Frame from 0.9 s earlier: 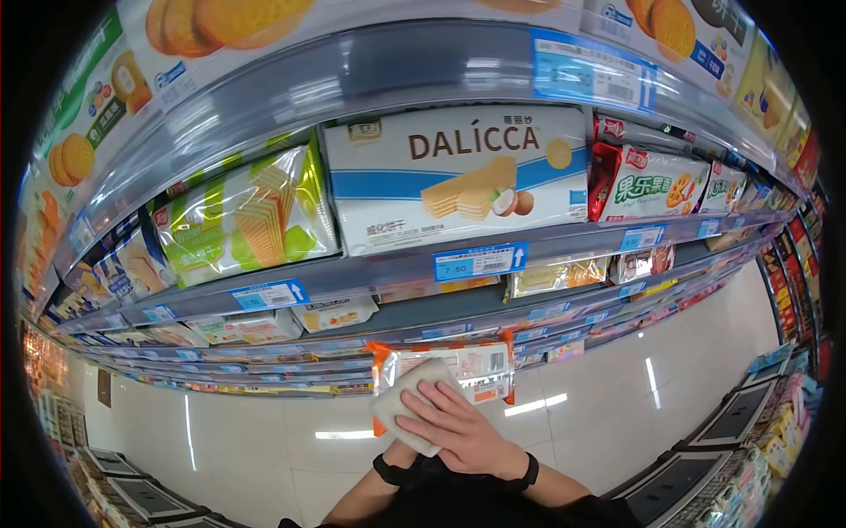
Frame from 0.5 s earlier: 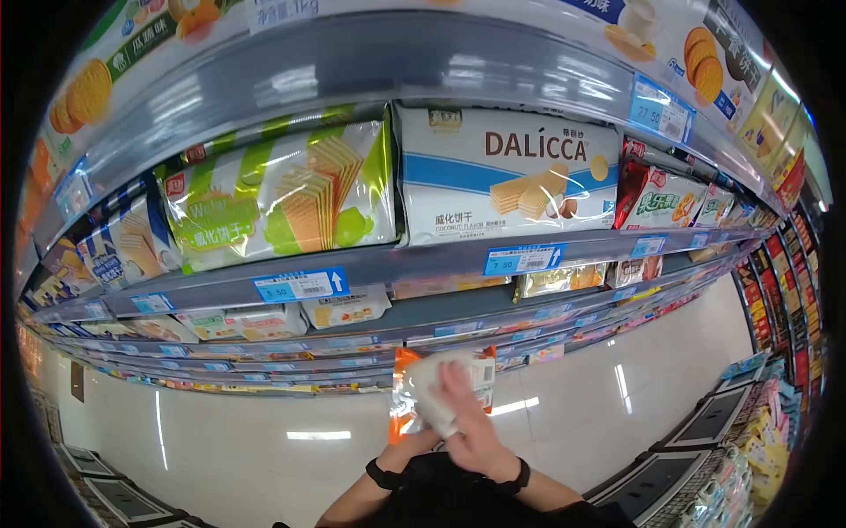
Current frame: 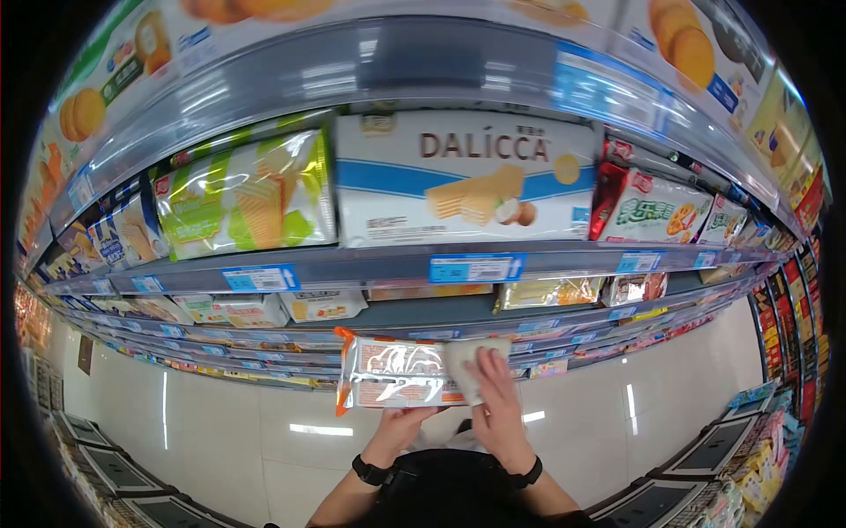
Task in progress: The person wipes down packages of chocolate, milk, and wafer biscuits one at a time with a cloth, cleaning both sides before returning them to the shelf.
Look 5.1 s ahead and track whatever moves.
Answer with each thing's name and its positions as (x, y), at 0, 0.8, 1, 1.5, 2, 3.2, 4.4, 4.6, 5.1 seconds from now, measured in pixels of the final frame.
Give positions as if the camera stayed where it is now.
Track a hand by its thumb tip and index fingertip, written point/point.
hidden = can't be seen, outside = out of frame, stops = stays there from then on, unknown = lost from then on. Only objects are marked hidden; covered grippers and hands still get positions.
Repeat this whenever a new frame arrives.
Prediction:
orange wafer biscuit package: (420, 372) (457, 373) (449, 380) (431, 387) (422, 392) (457, 385) (422, 380) (409, 365) (406, 368)
white cleaning cloth: (476, 367) (506, 377) (450, 411) (425, 412) (543, 370) (445, 404) (472, 399) (469, 432) (552, 368)
left hand: (432, 412)/(429, 383) (454, 402)/(448, 366) (422, 404)/(430, 374) (426, 408)/(412, 382) (430, 415)/(417, 383) (442, 419)/(432, 398) (387, 389)/(415, 375) (376, 387)/(399, 368) (384, 396)/(389, 372)
right hand: (483, 402)/(466, 367) (520, 396)/(509, 368) (480, 433)/(455, 414) (458, 433)/(434, 415) (535, 385)/(533, 361) (474, 424)/(456, 408) (490, 428)/(470, 422) (492, 451)/(473, 445) (545, 393)/(541, 370)

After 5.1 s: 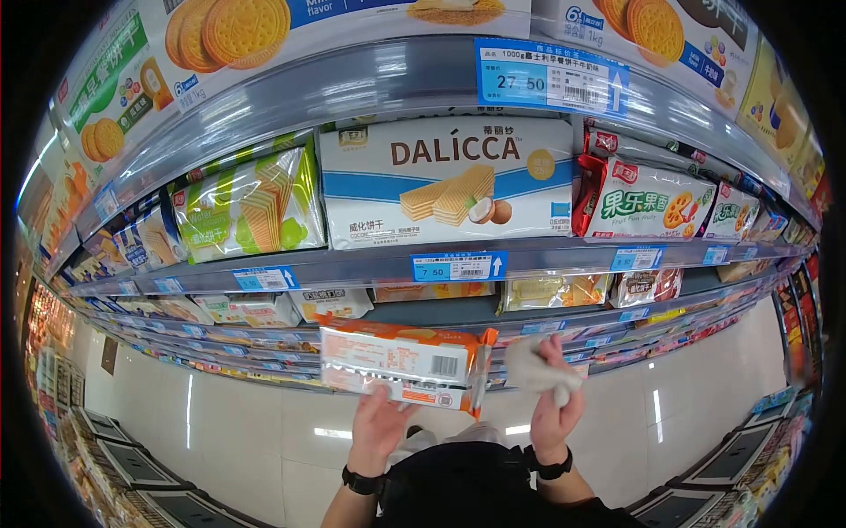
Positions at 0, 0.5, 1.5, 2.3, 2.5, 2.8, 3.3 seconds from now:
orange wafer biscuit package: (403, 366) (420, 376) (422, 360) (431, 371) (440, 377) (439, 346) (436, 308)
white cleaning cloth: (539, 368) (481, 421) (441, 420) (482, 393) (475, 394) (493, 372) (474, 334)
left hand: (380, 391)/(388, 370) (421, 406)/(426, 392) (414, 392)/(411, 373) (401, 395)/(389, 373) (411, 394)/(402, 367) (398, 367)/(386, 350) (387, 330)/(370, 317)
right hand: (532, 393)/(527, 369) (492, 383)/(477, 379) (476, 394)/(476, 363) (491, 403)/(492, 384) (483, 407)/(479, 389) (498, 371)/(498, 349) (476, 333)/(481, 313)

